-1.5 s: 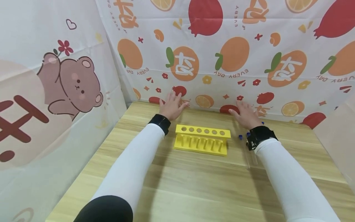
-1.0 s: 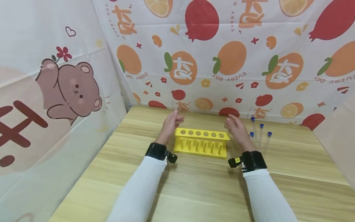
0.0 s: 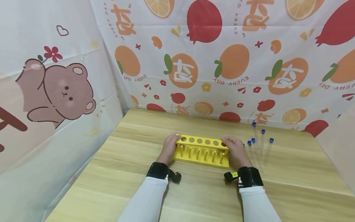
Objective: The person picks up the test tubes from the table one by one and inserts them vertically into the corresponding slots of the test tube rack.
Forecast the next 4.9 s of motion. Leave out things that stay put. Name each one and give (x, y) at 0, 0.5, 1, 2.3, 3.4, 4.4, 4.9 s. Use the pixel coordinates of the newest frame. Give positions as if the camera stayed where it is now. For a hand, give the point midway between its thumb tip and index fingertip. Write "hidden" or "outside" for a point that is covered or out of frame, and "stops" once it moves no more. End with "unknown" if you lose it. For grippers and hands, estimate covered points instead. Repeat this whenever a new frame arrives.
clear test tube with blue cap: (244, 161) (244, 161) (242, 159) (245, 132) (197, 122) (184, 135) (183, 141)
right hand: (214, 140) (238, 142) (230, 150) (237, 124) (185, 125) (174, 136) (174, 135)

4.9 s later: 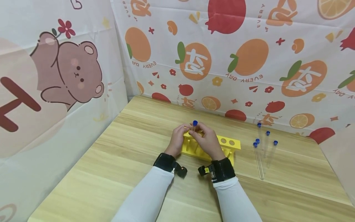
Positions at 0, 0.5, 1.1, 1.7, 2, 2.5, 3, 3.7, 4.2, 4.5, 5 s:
right hand: (181, 129) (181, 127) (181, 129) (180, 131) (180, 131) (182, 130) (182, 129) (182, 129) (222, 116) (242, 128) (240, 150)

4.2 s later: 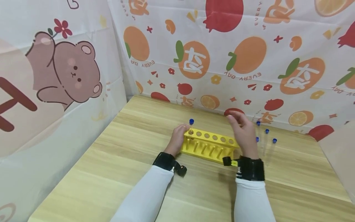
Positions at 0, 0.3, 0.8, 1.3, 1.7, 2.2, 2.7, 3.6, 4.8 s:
clear test tube with blue cap: (257, 160) (257, 160) (257, 160) (257, 160) (256, 162) (256, 161) (257, 160) (251, 159) (218, 123)
right hand: (220, 115) (241, 126) (239, 148) (239, 152) (242, 151) (242, 151) (244, 151) (239, 152) (206, 119)

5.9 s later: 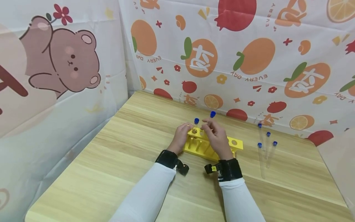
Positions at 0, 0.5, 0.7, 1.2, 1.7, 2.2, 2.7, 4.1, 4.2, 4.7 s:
clear test tube with blue cap: (205, 127) (206, 127) (205, 129) (204, 133) (202, 135) stops
right hand: (194, 123) (195, 124) (194, 127) (192, 125) (190, 128) (190, 129) stops

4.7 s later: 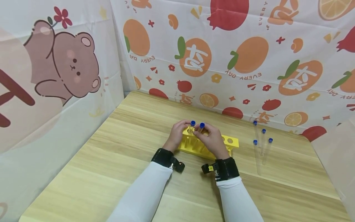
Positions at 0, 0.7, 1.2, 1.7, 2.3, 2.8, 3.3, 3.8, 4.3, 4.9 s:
clear test tube with blue cap: (257, 159) (257, 159) (257, 159) (257, 159) (257, 159) (257, 159) (257, 159) (257, 158) (248, 155) (245, 134)
right hand: (185, 131) (186, 130) (187, 127) (186, 127) (186, 127) (226, 117) (253, 144) (248, 152) (237, 151) (236, 132)

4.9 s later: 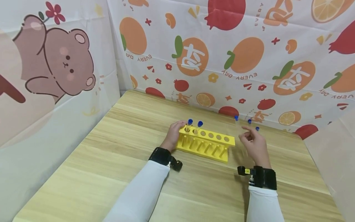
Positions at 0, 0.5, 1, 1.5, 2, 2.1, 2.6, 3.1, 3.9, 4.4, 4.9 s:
clear test tube with blue cap: (241, 134) (242, 123) (227, 124) (215, 122) (208, 127) (207, 128) (203, 132) stops
right hand: (232, 131) (236, 121) (222, 118) (208, 118) (200, 122) (199, 123) (196, 128) stops

